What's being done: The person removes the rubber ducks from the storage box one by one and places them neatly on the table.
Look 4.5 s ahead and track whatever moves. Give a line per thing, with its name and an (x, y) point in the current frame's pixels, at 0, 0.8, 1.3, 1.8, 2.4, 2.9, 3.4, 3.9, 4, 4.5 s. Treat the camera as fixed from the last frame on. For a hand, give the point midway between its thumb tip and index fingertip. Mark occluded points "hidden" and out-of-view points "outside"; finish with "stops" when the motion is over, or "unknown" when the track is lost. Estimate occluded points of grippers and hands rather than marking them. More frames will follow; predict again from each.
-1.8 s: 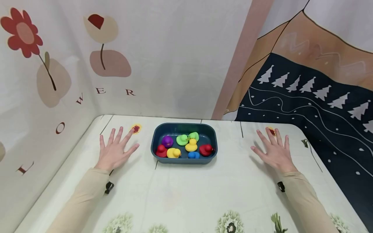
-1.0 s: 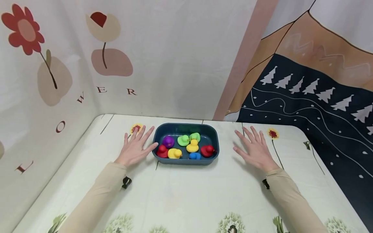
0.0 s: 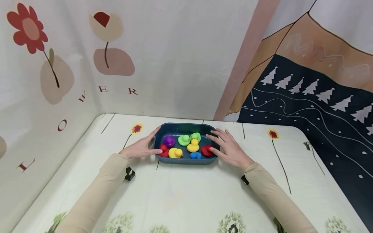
yellow rubber duck: (175, 153) (175, 153) (175, 153) (175, 153) (174, 154) (174, 152) (176, 149) (183, 146) (185, 146) (197, 144)
right hand: (203, 143) (186, 151) (177, 152) (172, 152) (172, 155) (172, 152) (174, 149) (181, 145) (182, 145) (194, 143)

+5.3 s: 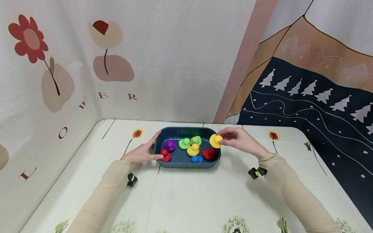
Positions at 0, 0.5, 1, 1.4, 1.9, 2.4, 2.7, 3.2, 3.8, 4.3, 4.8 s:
yellow rubber duck: (216, 141) (223, 141) (229, 142) (233, 142) (234, 140) (235, 138) stops
right hand: (213, 139) (221, 140) (226, 140) (230, 140) (231, 138) (233, 137) (234, 136) (236, 132) (225, 134) (217, 138) (207, 143)

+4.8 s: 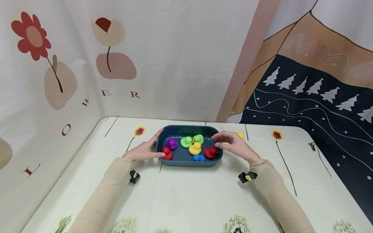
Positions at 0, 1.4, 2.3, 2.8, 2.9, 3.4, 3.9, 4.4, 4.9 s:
yellow rubber duck: (195, 149) (195, 149) (192, 149) (191, 148) (191, 148) (191, 146) (195, 146) (202, 145) (213, 143)
right hand: (209, 141) (188, 143) (187, 148) (186, 147) (186, 147) (187, 145) (190, 144) (199, 142) (210, 140)

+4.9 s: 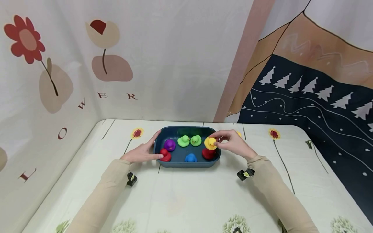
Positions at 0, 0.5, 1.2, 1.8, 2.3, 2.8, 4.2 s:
yellow rubber duck: (210, 143) (222, 143) (239, 147) (247, 143) (249, 140) stops
right hand: (208, 140) (219, 141) (236, 144) (245, 141) (247, 138) (247, 136) (243, 133)

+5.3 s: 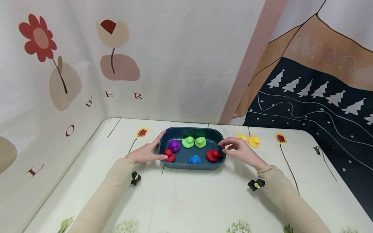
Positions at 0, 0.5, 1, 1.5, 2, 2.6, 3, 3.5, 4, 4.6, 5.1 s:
blue rubber duck: (195, 160) (195, 160) (195, 160) (191, 160) (189, 161) (187, 161) (188, 161) (187, 157) (193, 154) (202, 151) (210, 149)
right hand: (216, 147) (201, 154) (192, 159) (188, 161) (183, 161) (182, 162) (181, 163) (182, 157) (188, 153) (197, 150) (207, 147)

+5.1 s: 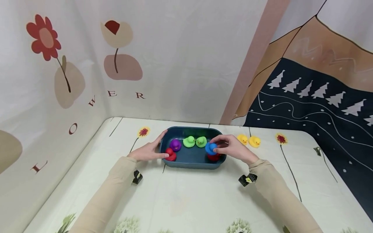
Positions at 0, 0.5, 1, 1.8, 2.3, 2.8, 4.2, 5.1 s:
blue rubber duck: (211, 149) (220, 147) (227, 146) (240, 145) (251, 146) (258, 148) (268, 146) (267, 144)
right hand: (207, 147) (217, 145) (224, 143) (237, 143) (248, 143) (255, 146) (265, 142) (264, 140)

